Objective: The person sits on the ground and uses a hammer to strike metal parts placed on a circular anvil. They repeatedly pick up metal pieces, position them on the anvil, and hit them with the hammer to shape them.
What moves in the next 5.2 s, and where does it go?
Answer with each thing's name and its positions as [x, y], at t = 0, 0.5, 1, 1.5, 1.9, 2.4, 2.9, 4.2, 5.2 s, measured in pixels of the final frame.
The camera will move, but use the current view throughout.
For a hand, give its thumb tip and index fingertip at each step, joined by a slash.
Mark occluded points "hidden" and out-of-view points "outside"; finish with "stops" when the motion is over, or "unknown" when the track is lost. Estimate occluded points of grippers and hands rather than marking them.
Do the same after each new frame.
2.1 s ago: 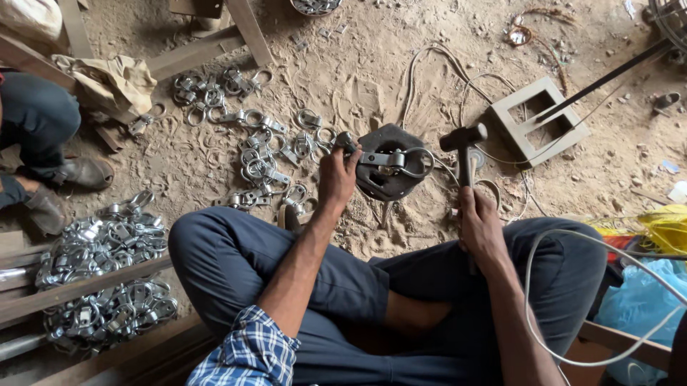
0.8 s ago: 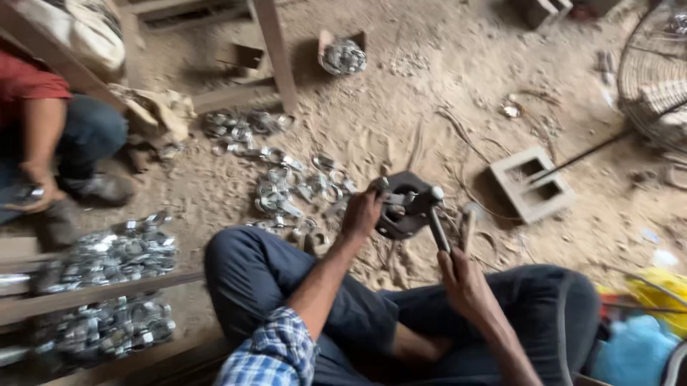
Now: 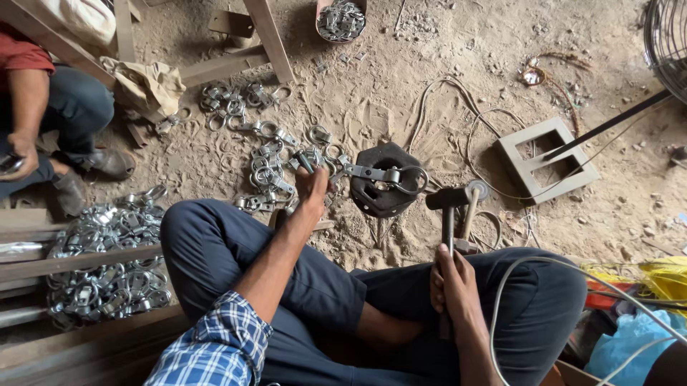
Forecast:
dark sledge-style hand hammer: [448, 228] [451, 230] [449, 230] [444, 226] [419, 205] [391, 161] [466, 220] [466, 225] [456, 222]
steel punch: [305, 163] [316, 158] [339, 148] [347, 143] [361, 150] [362, 151] [318, 149] [433, 156] [347, 142]
left hand: [321, 172]/[327, 172] [325, 165]/[329, 168] [352, 154]/[350, 150] [360, 154]/[356, 149] [367, 157]/[363, 154] [368, 161]/[364, 151] [340, 155]/[333, 163] [437, 180]/[438, 152] [356, 145]/[364, 148]
right hand: [444, 246]/[435, 261] [443, 247]/[439, 266] [440, 247]/[440, 269] [438, 244]/[435, 265] [423, 231]/[420, 246] [396, 184]/[391, 205] [474, 231]/[453, 239] [471, 235]/[449, 243] [464, 234]/[444, 243]

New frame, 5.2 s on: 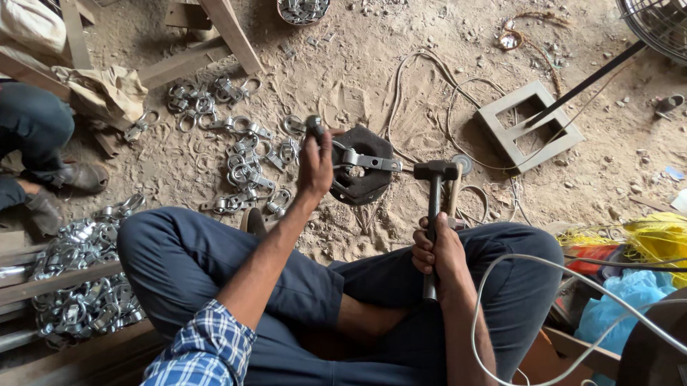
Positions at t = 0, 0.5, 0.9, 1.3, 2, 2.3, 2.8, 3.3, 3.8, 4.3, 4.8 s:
dark sledge-style hand hammer: [434, 202] [434, 200] [431, 201] [428, 192] [414, 143] [443, 192] [446, 195] [448, 194] [445, 193] [440, 191] [439, 190]
steel punch: [317, 131] [364, 144] [370, 141] [385, 141] [386, 139] [386, 137] [380, 272] [399, 299] stops
metal strap with ring: [354, 159] [372, 162] [373, 162] [358, 156] stops
left hand: [322, 133]/[333, 136] [376, 145]/[373, 145] [386, 147]/[382, 146] [394, 149]/[388, 144] [390, 152]/[386, 141] [394, 148]/[389, 146] [376, 296]/[376, 281] [371, 247]/[377, 248] [320, 156]/[317, 160] [333, 161]/[323, 142] [359, 181]/[348, 136]
right hand: [442, 213]/[423, 225] [442, 213]/[422, 226] [439, 214]/[420, 226] [434, 211]/[416, 228] [423, 180]/[423, 194] [453, 213]/[439, 235] [454, 212]/[440, 227] [456, 210]/[438, 225] [453, 207]/[438, 223] [448, 205]/[434, 222] [447, 205]/[434, 224]

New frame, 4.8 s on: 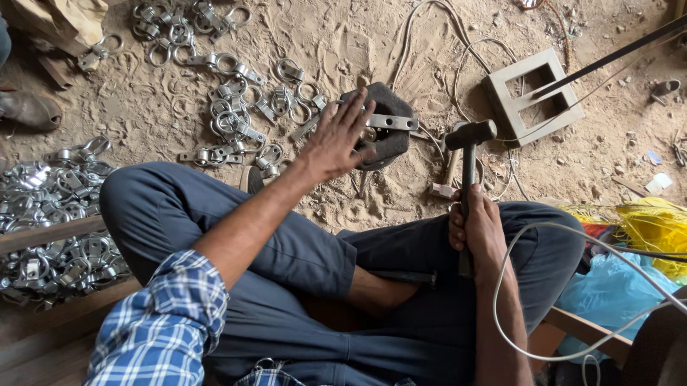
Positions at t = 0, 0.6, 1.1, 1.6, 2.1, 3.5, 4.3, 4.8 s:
dark sledge-style hand hammer: [469, 168] [447, 132] [459, 157] [474, 168] [474, 175] [448, 112] [443, 122] [442, 124]
steel punch: [412, 277] [412, 277] [412, 277] [413, 280] [420, 283] [309, 97] [311, 101] [316, 104]
left hand: [377, 149]/[370, 97] [380, 158]/[374, 105] [378, 150]/[375, 104] [412, 271]/[400, 260] [400, 285]/[408, 276] [333, 116]/[319, 113] [329, 112]/[318, 112] [333, 107]/[325, 111]
right hand: [476, 185]/[458, 203] [444, 166]/[432, 177] [464, 182]/[451, 202] [478, 182]/[463, 197] [476, 188]/[459, 203] [423, 130]/[432, 134] [412, 143]/[423, 142] [411, 143]/[423, 143]

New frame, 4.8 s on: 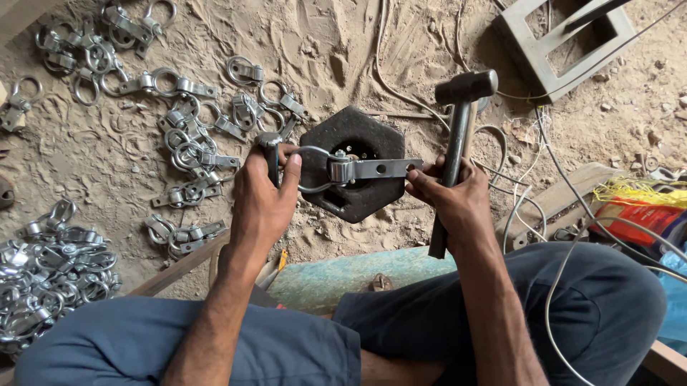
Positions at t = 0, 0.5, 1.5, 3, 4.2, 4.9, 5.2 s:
dark sledge-style hand hammer: [456, 139] [457, 142] [464, 142] [469, 141] [501, 160] [478, 273] [459, 267]
steel punch: [272, 155] [282, 148] [389, 199] [389, 171] [390, 179] [397, 181] [400, 181]
metal strap with ring: [354, 169] [357, 166] [353, 166] [355, 167] [347, 169] [343, 179] [343, 179]
left hand: [296, 157]/[286, 162] [293, 163]/[299, 156] [408, 206]/[396, 181] [407, 182]/[395, 160] [412, 181]/[400, 161] [416, 179]/[409, 159] [416, 178]/[410, 150]
right hand: [415, 176]/[432, 167] [419, 171]/[434, 163] [420, 175]/[439, 167] [422, 173]/[443, 168] [465, 190]/[463, 194] [469, 329]/[458, 325] [452, 321]/[448, 312]

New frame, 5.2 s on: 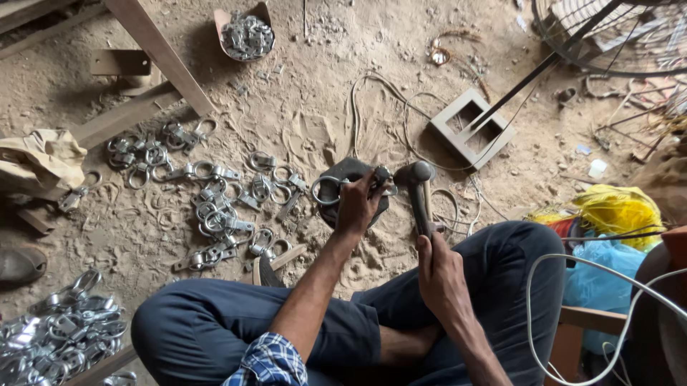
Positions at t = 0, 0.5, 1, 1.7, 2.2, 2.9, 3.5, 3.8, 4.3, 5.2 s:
dark sledge-style hand hammer: [420, 209] [488, 167] [424, 235] [462, 259] [462, 252] [460, 248] [441, 239] [502, 173] [470, 241] [479, 244]
steel punch: [378, 179] [382, 187] [370, 187] [316, 174] [355, 173] [363, 175] [374, 184] [377, 184] [366, 183] [316, 174]
metal strap with ring: [342, 188] [342, 188] [342, 188] [362, 189] [356, 182] [359, 179] [347, 189] [347, 189] [347, 189] [349, 182]
left hand: [387, 182]/[380, 168] [391, 189]/[383, 177] [379, 190]/[371, 180] [332, 174]/[334, 178] [370, 176]/[367, 172] [378, 179]/[376, 173] [387, 188]/[381, 178] [385, 190]/[381, 181] [382, 186]/[375, 181] [330, 176]/[325, 175]
right hand: [424, 240]/[422, 246] [474, 217]/[480, 227] [440, 272]/[431, 280] [473, 282]/[459, 301] [472, 274]/[458, 297] [467, 269]/[456, 291] [447, 261]/[446, 274] [495, 228]/[479, 232] [489, 277]/[472, 298] [493, 267]/[471, 289]

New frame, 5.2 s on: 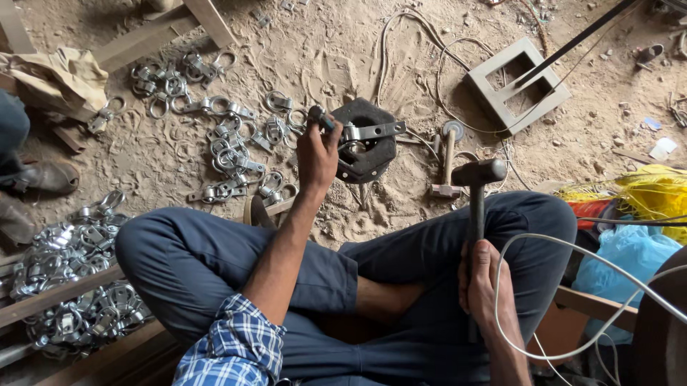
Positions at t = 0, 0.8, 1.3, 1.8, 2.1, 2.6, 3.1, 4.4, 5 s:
dark sledge-style hand hammer: [477, 214] [478, 208] [475, 209] [450, 203] [496, 107] [444, 186] [487, 220] [470, 215] [432, 168]
steel punch: [323, 120] [369, 118] [375, 114] [387, 116] [386, 123] [371, 121] [363, 117] [373, 116] [383, 127]
left hand: [336, 123]/[334, 122] [385, 118]/[382, 113] [389, 118]/[387, 113] [401, 122]/[389, 119] [395, 126]/[390, 118] [384, 123]/[380, 115] [381, 123]/[378, 116] [386, 123]/[377, 116] [393, 133]/[384, 124]
right hand: [485, 239]/[460, 258] [485, 233]/[461, 253] [482, 234]/[459, 256] [451, 232]/[442, 250] [471, 172]/[474, 184] [458, 219]/[449, 222] [499, 251]/[472, 264] [481, 240]/[459, 262] [432, 200]/[431, 218]

